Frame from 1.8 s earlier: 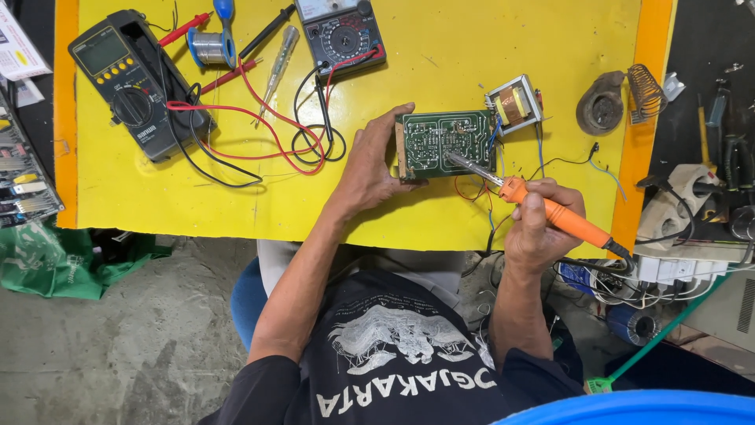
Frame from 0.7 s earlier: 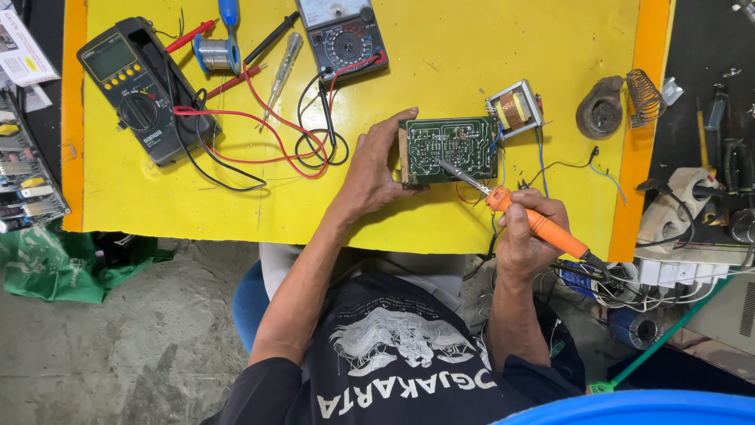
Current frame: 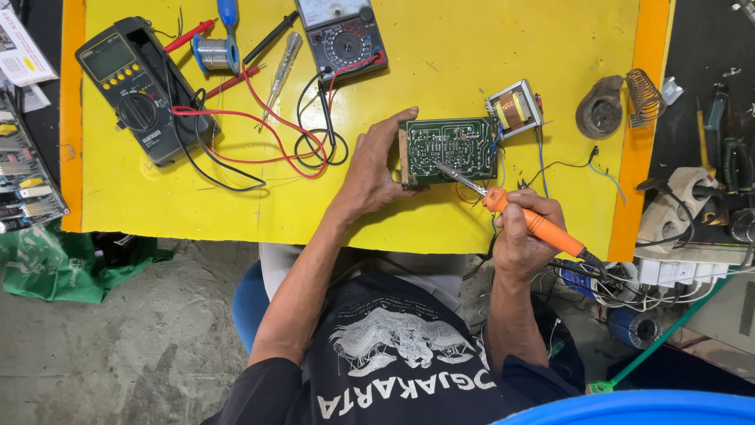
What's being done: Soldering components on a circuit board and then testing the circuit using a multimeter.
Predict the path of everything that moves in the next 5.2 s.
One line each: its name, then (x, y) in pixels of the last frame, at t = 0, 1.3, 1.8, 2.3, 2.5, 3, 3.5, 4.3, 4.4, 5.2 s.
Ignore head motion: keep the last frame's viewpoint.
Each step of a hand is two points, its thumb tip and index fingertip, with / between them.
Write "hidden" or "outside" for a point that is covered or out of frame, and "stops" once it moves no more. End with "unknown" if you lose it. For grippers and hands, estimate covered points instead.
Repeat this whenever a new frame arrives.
orange soldering iron: (527, 220) (551, 240) (566, 273) (557, 297) (543, 298) (547, 281) (550, 268) (586, 263) (644, 268) outside
green circuit board: (449, 150) (450, 148) (452, 152) (454, 158) (452, 162) (455, 159) (453, 155) (453, 153) (455, 153) (466, 151)
left hand: (430, 192)/(413, 113) (430, 188)/(413, 115) (436, 188)/(417, 113) (437, 193)/(418, 122) (435, 196)/(416, 123) (431, 194)/(420, 116) (431, 192)/(415, 116) (435, 191)/(417, 111) (437, 190)/(414, 119) (445, 186)/(427, 115)
right hand: (512, 204)/(515, 199) (539, 224)/(542, 216) (553, 249)/(557, 241) (544, 260)/(547, 250) (536, 264)/(540, 254) (534, 246)/(539, 239) (537, 239)/(542, 233) (563, 244)/(565, 235) (622, 248)/(623, 247) (737, 192)/(737, 191)

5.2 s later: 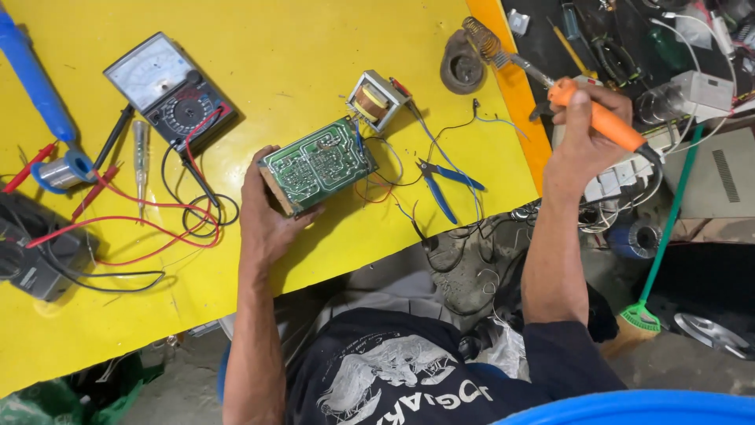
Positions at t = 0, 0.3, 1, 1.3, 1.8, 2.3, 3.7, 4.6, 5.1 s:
orange soldering iron: (586, 109) (541, 90) (499, 78) stops
black multimeter probe: (113, 138) (113, 138) (113, 138) (113, 138) (113, 138) (314, 192) (276, 246) (304, 258) (349, 232)
red multimeter probe: (94, 192) (94, 192) (94, 192) (94, 192) hidden hidden hidden (317, 294) (175, 284)
left hand: (322, 205)/(273, 149) (324, 213)/(272, 155) (251, 232)/(223, 214) (46, 217)/(47, 201) (97, 144)/(106, 152) outside (65, 141)/(80, 123) (335, 314)/(332, 306) (214, 257)/(212, 232)
right hand: (583, 93)/(585, 92) (536, 75)/(539, 75) (468, 111)/(497, 86) (334, 238)/(334, 233) (223, 186)/(201, 178) (334, 195)/(329, 163) (259, 253)/(260, 239) (289, 267)/(281, 275) (334, 221)/(332, 210)

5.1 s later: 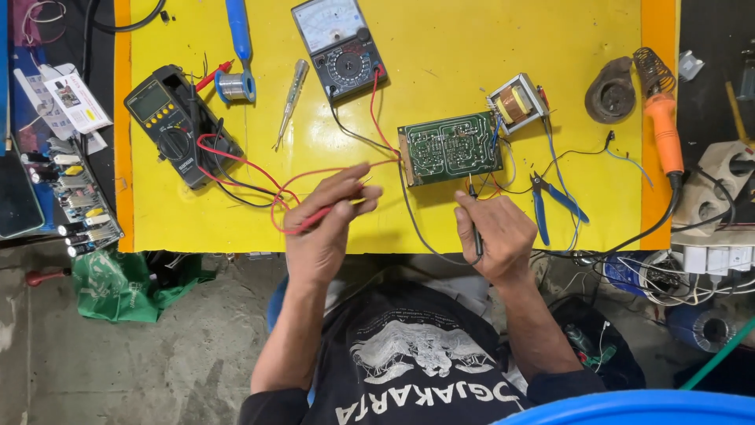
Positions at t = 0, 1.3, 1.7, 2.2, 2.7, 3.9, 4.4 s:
black multimeter probe: (475, 224) (451, 183) stops
red multimeter probe: (319, 216) (398, 174) stops
left hand: (352, 205)/(356, 183) (414, 165)/(408, 149) stops
right hand: (454, 208)/(453, 197) (432, 173)/(434, 160) stops

